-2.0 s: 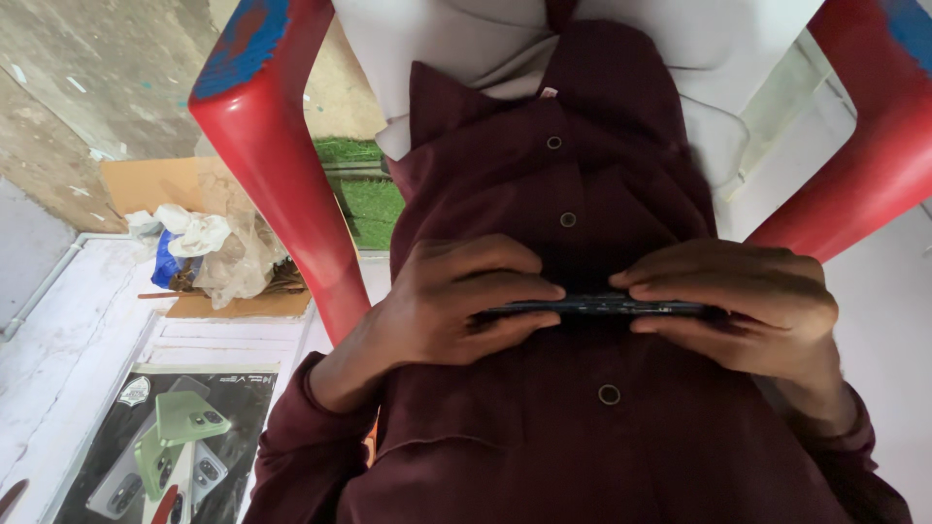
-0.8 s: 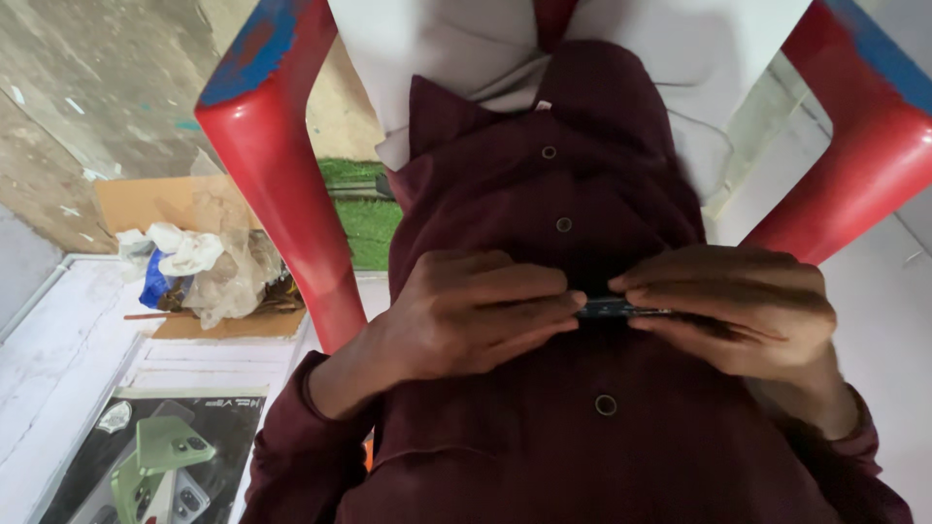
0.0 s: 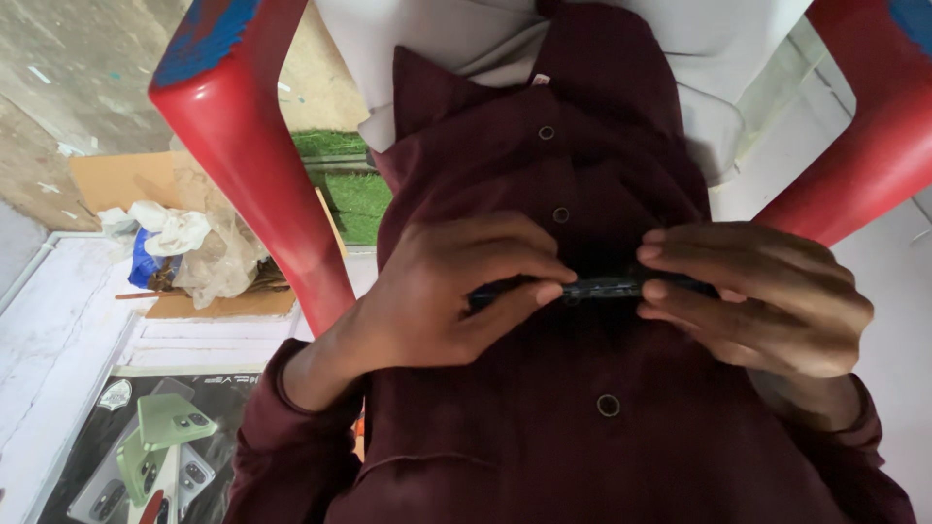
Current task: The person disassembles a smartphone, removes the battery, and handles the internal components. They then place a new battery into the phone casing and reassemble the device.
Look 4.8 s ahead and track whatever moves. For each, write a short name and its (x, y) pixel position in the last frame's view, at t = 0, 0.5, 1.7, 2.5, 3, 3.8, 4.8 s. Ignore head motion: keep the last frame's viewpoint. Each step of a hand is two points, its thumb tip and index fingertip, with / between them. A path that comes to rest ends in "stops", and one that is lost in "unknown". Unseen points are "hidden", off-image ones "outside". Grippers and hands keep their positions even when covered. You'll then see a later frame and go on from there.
black Crown LCD screen panel: (600, 291) (594, 282) (605, 260) (625, 283) (635, 285) (639, 279) (637, 276)
phone chassis with silver metal plate: (600, 285) (594, 277) (603, 243) (628, 273) (635, 278) (639, 274) (646, 260)
left hand: (554, 294)/(566, 276) (556, 274)/(556, 267) (523, 263)/(563, 223) (550, 298)/(575, 267) (583, 315)/(602, 285) (611, 304)/(585, 302) (606, 281)/(644, 234)
right hand: (637, 306)/(657, 290) (644, 294)/(657, 291) (666, 243)/(692, 210) (682, 269)/(688, 230) (651, 277)/(674, 247) (640, 290)/(668, 286) (651, 300)/(674, 263)

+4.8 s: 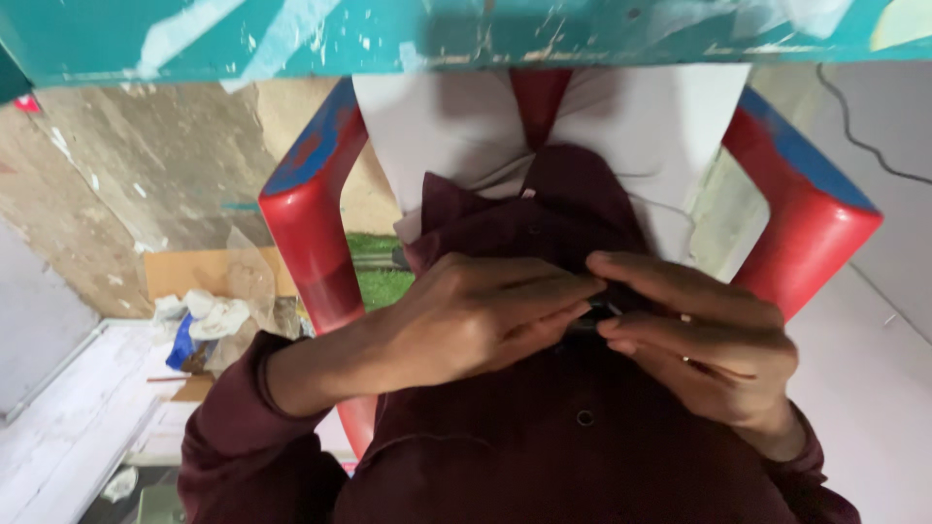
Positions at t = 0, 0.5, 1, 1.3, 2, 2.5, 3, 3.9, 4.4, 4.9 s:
black Crown LCD screen panel: (591, 320) (585, 321) (581, 316) (580, 286) (609, 113) outside outside hidden hidden outside
phone chassis with silver metal plate: (597, 309) (596, 304) hidden hidden hidden hidden hidden hidden outside outside
left hand: (570, 323)/(592, 288) (549, 311)/(595, 291) (525, 291)/(583, 275) (507, 249)/(553, 226) (451, 68)/outside outside outside unknown
right hand: (605, 342)/(616, 311) (643, 305)/(645, 303) (617, 292)/(611, 267) (619, 279)/(610, 228) (608, 235)/(700, 16) (645, 86)/outside (668, 22)/outside unknown

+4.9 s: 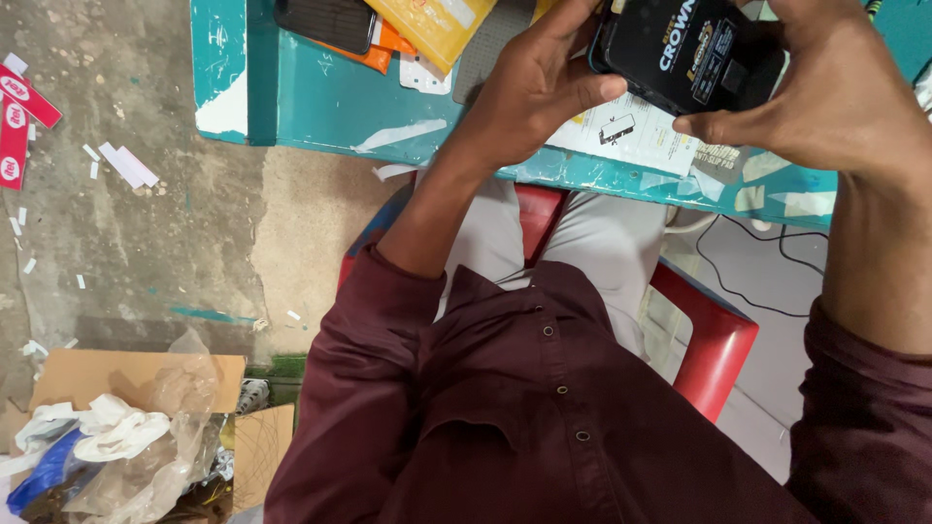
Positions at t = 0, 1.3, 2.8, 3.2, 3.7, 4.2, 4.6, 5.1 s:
black Crown LCD screen panel: (687, 51) (710, 39) (626, 100) (630, 93) (629, 94) (633, 80) (633, 83) (632, 71)
phone chassis with silver metal plate: (679, 61) (698, 43) hidden hidden hidden hidden hidden hidden
left hand: (619, 90)/outside (606, 82)/outside outside outside outside outside outside outside
right hand: (684, 124)/(714, 12) (741, 100)/outside (693, 114)/(675, 106) (694, 114)/(676, 106) (682, 129)/(660, 111) (693, 145)/(659, 124) (683, 142)/(658, 130) (689, 160)/(657, 119)

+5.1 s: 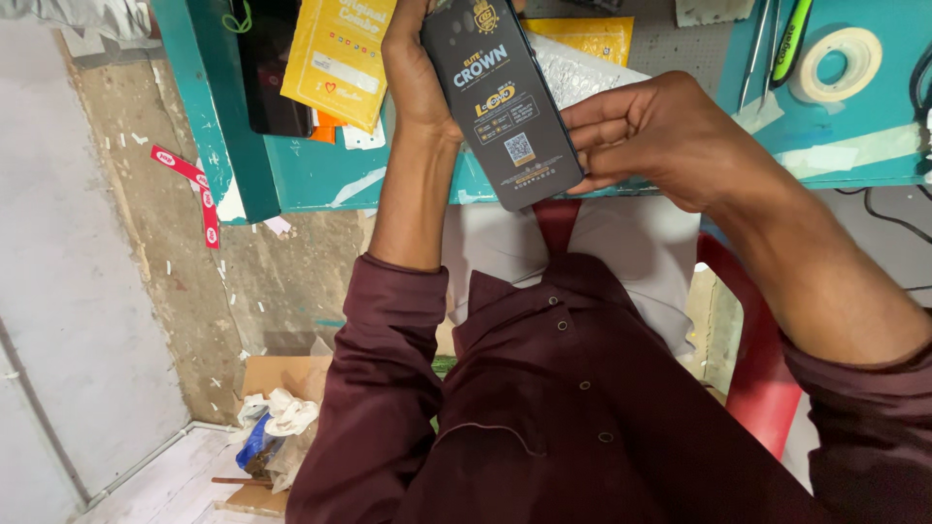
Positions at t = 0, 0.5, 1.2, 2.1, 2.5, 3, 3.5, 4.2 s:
black Crown LCD screen panel: (502, 96) (504, 94) (508, 96) (523, 73) (532, 62) (528, 68) (541, 64) (533, 49)
left hand: outside outside outside (406, 2)/outside (390, 5)/outside (411, 8)/outside outside outside
right hand: (588, 165)/(557, 128) (595, 170)/(562, 127) (596, 181)/(566, 148) (552, 178)/(615, 76) (556, 165)/(615, 56) (554, 152)/(588, 43) (562, 81)/(570, 59) (563, 5)/(565, 20)

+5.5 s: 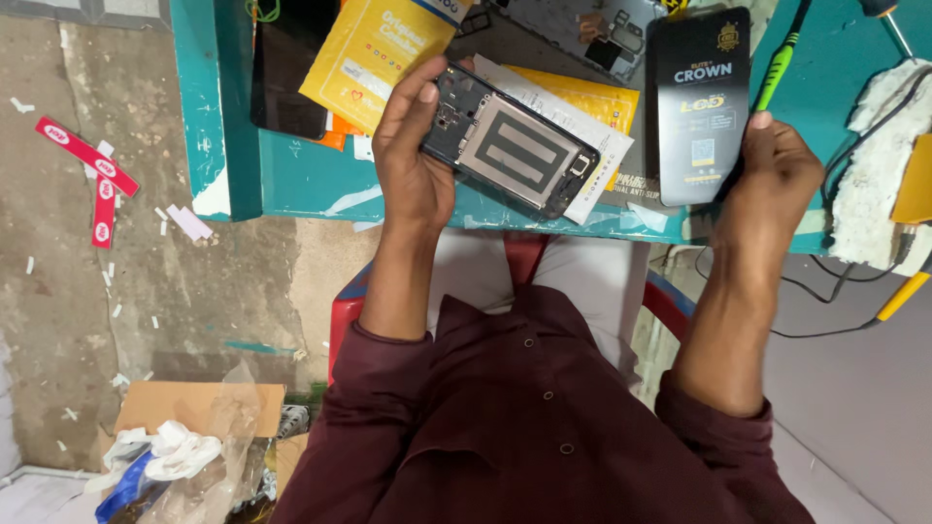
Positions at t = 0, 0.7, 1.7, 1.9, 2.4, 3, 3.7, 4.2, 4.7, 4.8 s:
phone chassis with silver metal plate: (507, 141) (528, 140) (539, 120) (541, 114) (544, 114) (547, 111) (552, 102) stops
left hand: (426, 90)/(439, 57) (457, 98)/(460, 59) (469, 101)/(464, 60) (471, 96)/(466, 56) (477, 97)/(474, 60) (471, 102)/(472, 61) (477, 98)/(483, 62) stops
right hand: (764, 115)/(733, 127) (742, 123)/(738, 131) (578, 166)/(582, 153) (577, 158)/(578, 157) (552, 166)/(563, 163) (539, 167)/(542, 153) (535, 156)/(539, 149) (539, 152)/(534, 148) (566, 150)/(580, 127) (573, 143)/(589, 134)

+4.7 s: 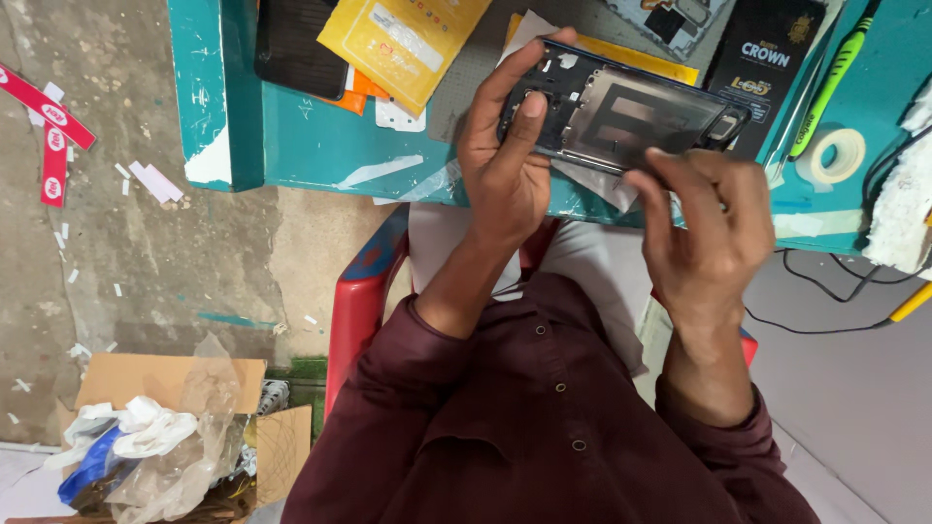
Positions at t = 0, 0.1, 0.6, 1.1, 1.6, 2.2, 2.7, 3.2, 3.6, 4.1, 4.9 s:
phone chassis with silver metal plate: (626, 114) (629, 117) (629, 118) (625, 117) (622, 113) (620, 117) (626, 133) (622, 108) (620, 98) (619, 107) (621, 92)
left hand: (535, 105)/(538, 64) (538, 108)/(542, 66) (545, 115)/(552, 75) (543, 111)/(548, 79) (538, 108)/(544, 77) (535, 110)/(543, 72) (556, 94)/(565, 48) (536, 79)/(540, 24) (587, 125)/(597, 109) (583, 125)/(585, 93) (585, 120)/(582, 90)
right hand: (629, 172)/(656, 153) (636, 163)/(662, 159) (623, 158)/(630, 154) (585, 173)/(595, 169) (585, 173)/(584, 165) (595, 181)/(644, 147) (676, 168)/(691, 153) (671, 131)/(683, 109) (669, 124)/(682, 102) (666, 135)/(681, 113) (720, 165)/(753, 129)

